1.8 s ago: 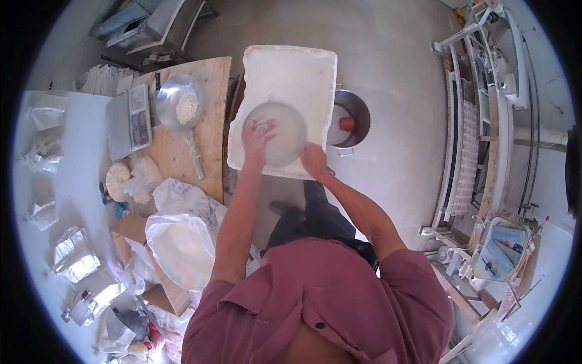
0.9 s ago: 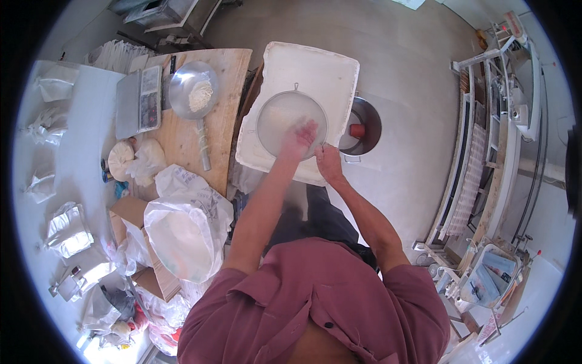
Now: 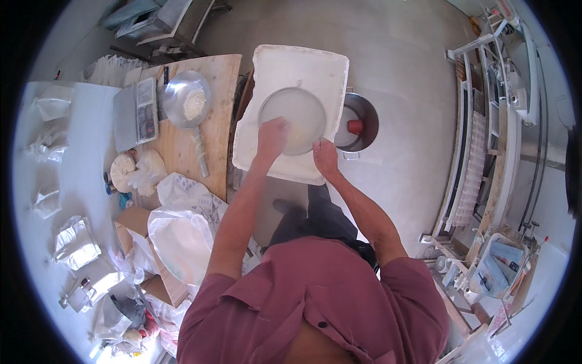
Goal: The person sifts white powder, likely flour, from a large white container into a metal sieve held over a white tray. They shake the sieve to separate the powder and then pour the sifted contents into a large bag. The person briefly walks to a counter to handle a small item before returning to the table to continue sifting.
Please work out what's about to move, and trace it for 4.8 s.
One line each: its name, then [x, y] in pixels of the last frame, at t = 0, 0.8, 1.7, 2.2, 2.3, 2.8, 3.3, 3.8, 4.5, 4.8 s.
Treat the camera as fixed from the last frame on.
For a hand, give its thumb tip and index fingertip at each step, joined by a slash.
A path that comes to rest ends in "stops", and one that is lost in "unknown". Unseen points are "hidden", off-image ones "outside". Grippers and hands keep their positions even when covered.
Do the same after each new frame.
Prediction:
round metal sieve: [293, 121] [289, 124] [243, 99] [179, 100] [180, 99] [268, 73] [325, 113] [325, 118] [306, 96] [265, 110]
white foam box: [292, 111] [292, 111] [308, 112] [311, 116] [311, 118] [307, 118] [304, 116] [306, 124] [279, 117] [220, 122]
left hand: [286, 127]/[286, 126] [272, 141]/[269, 136] [257, 145]/[251, 142] [264, 147]/[262, 143] [264, 147]/[262, 142] [259, 148]/[258, 144] [255, 159]/[251, 148] [271, 144]/[270, 140] [245, 155]/[240, 147] [216, 180]/[213, 174]
right hand: [312, 145]/[316, 149] [315, 136]/[319, 140] [272, 106]/[279, 109] [207, 89]/[204, 88] [210, 89]/[206, 88] [287, 105]/[293, 108] [347, 130]/[354, 125] [354, 131]/[358, 120] [352, 99]/[348, 79] [318, 114]/[318, 104]

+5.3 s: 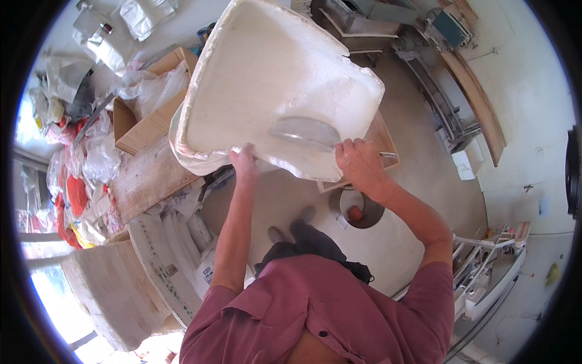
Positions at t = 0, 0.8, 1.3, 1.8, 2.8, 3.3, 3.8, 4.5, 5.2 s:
round metal sieve: [306, 133] [290, 129] [289, 118] [271, 168] [293, 26] [213, 123] [228, 132] stops
white foam box: [275, 91] [241, 96] [249, 108] [249, 113] [132, 121] [91, 151] [137, 115] [146, 107] [146, 112]
left hand: [250, 143]/[243, 140] [232, 153]/[224, 146] [223, 155]/[203, 143] [218, 154]/[197, 139] [133, 178]/[130, 170] [101, 204]/[99, 196] [140, 154]/[134, 154] [147, 142]/[141, 140] [146, 148]/[142, 144]
right hand: [347, 156]/[347, 153] [344, 142]/[342, 136] [338, 130]/[342, 129] [314, 172]/[318, 169] [335, 59]/[338, 75] [232, 125]/[244, 127] [245, 120]/[256, 117] [227, 58]/[232, 44] [227, 61]/[230, 50]

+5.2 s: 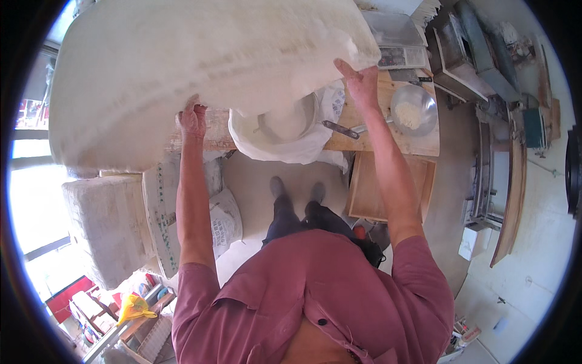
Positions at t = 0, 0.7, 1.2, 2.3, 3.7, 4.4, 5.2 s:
white foam box: [209, 68] [211, 67] [228, 45] [194, 82] [250, 103] [237, 115] [241, 42]
left hand: [194, 100]/[191, 93] [200, 104]/[197, 96] [202, 81]/[200, 77] [203, 116]/[197, 108] [201, 112]/[197, 101] [202, 108]/[200, 97] [196, 71]/[196, 62]
right hand: [337, 61]/[345, 48] outside outside [295, 27]/[291, 0] [381, 67]/[370, 76] [388, 74]/[377, 78] [433, 48]/[450, 34]

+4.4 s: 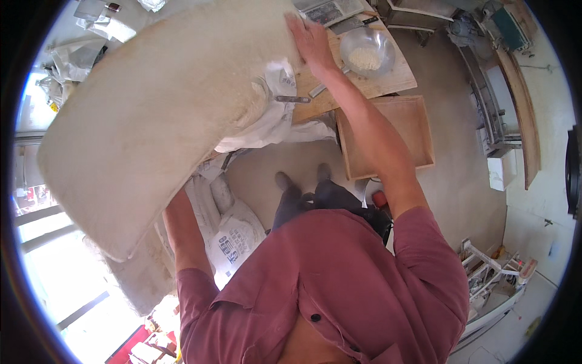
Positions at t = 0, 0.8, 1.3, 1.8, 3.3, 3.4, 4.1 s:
white foam box: [168, 114] [173, 62] [169, 56] [164, 117] [152, 109] [144, 113] [86, 164]
left hand: [170, 128]/[166, 120] [154, 101]/[153, 94] [149, 96]/[148, 91] [151, 123]/[151, 117] [175, 135]/[176, 129] [172, 134]/[174, 129] [142, 120]/[151, 114]
right hand: [289, 22]/[290, 32] outside [261, 12]/outside [261, 25]/[275, 11] outside outside/[261, 0] [263, 77]/[265, 67]

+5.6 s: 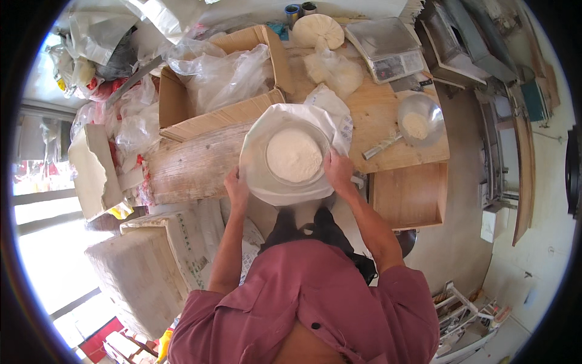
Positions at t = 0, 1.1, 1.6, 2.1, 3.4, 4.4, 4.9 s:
round metal sieve: [294, 156] [288, 160] [290, 153] [290, 148] [289, 151] [284, 159] [280, 161]
left hand: [243, 169]/[245, 168] [240, 171]/[244, 174] [240, 172]/[244, 171] [242, 170]/[246, 169] [241, 173]/[245, 175] [240, 155]/[239, 145] [281, 144]/[285, 140]

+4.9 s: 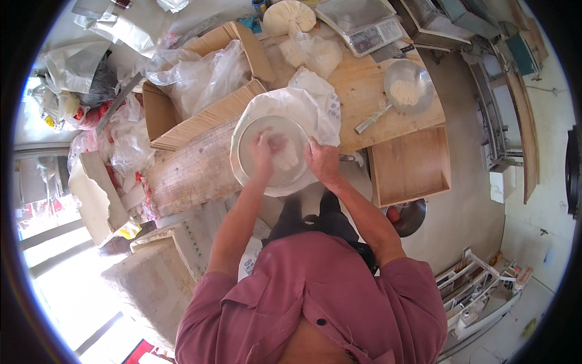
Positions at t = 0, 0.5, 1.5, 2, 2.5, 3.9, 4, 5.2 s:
round metal sieve: [274, 151] [277, 148] [277, 143] [279, 144] [280, 145] [280, 154] [283, 147] [281, 141]
left hand: [269, 133]/[273, 128] [269, 134]/[268, 124] [271, 128]/[275, 121] [281, 137]/[284, 130] [286, 147]/[289, 137] [262, 139]/[258, 126] [270, 144]/[267, 128] [252, 149]/[252, 143]

